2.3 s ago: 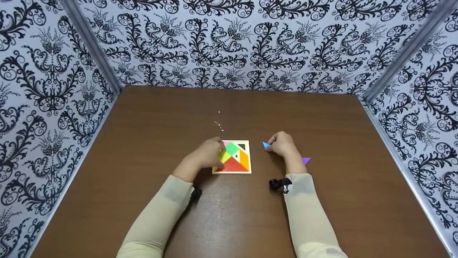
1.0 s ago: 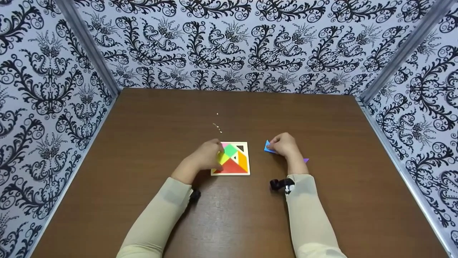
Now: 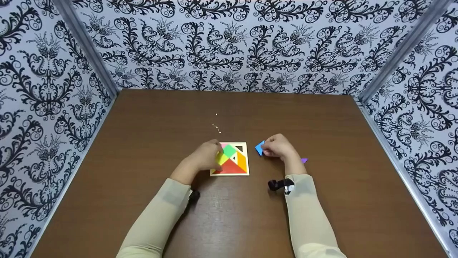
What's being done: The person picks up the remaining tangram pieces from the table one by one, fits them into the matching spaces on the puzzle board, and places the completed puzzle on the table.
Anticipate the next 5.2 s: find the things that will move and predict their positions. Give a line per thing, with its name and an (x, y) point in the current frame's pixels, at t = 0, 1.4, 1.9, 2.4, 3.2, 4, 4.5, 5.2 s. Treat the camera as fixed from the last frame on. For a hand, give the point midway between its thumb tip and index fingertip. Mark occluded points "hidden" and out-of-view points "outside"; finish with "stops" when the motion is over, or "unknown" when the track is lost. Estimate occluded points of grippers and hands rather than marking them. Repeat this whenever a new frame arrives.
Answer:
small blue triangle tangram piece: (260, 148) (243, 152) (236, 155) (236, 156) stops
right hand: (264, 150) (247, 151) (240, 155) (240, 155) stops

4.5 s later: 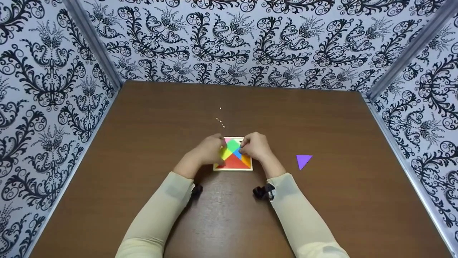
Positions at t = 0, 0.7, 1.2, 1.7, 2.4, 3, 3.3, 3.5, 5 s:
right hand: (241, 152) (241, 153) (242, 153) (253, 146) (277, 141) (289, 142) (296, 140) (303, 142) (308, 156)

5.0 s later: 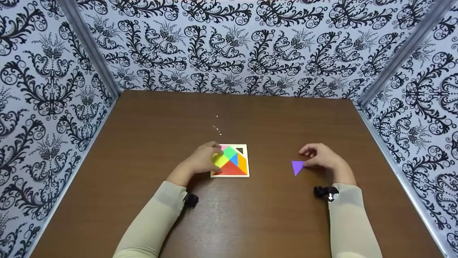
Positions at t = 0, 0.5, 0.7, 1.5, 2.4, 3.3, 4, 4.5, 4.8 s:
purple triangle tangram piece: (298, 166) (298, 166) (298, 166) (297, 165) (297, 162) (298, 163) (286, 163) (279, 162) (276, 161)
right hand: (302, 162) (301, 164) (301, 164) (298, 167) (299, 165) (303, 162) (291, 162) (285, 162) (282, 161)

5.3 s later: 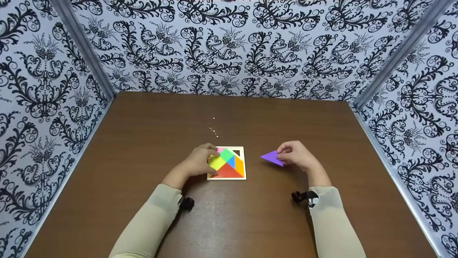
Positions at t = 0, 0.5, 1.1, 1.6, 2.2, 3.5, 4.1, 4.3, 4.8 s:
purple triangle tangram piece: (273, 158) (264, 155) (255, 152) (251, 150) (246, 146) (239, 147) stops
right hand: (278, 159) (269, 155) (260, 152) (257, 151) (252, 148) (244, 149) stops

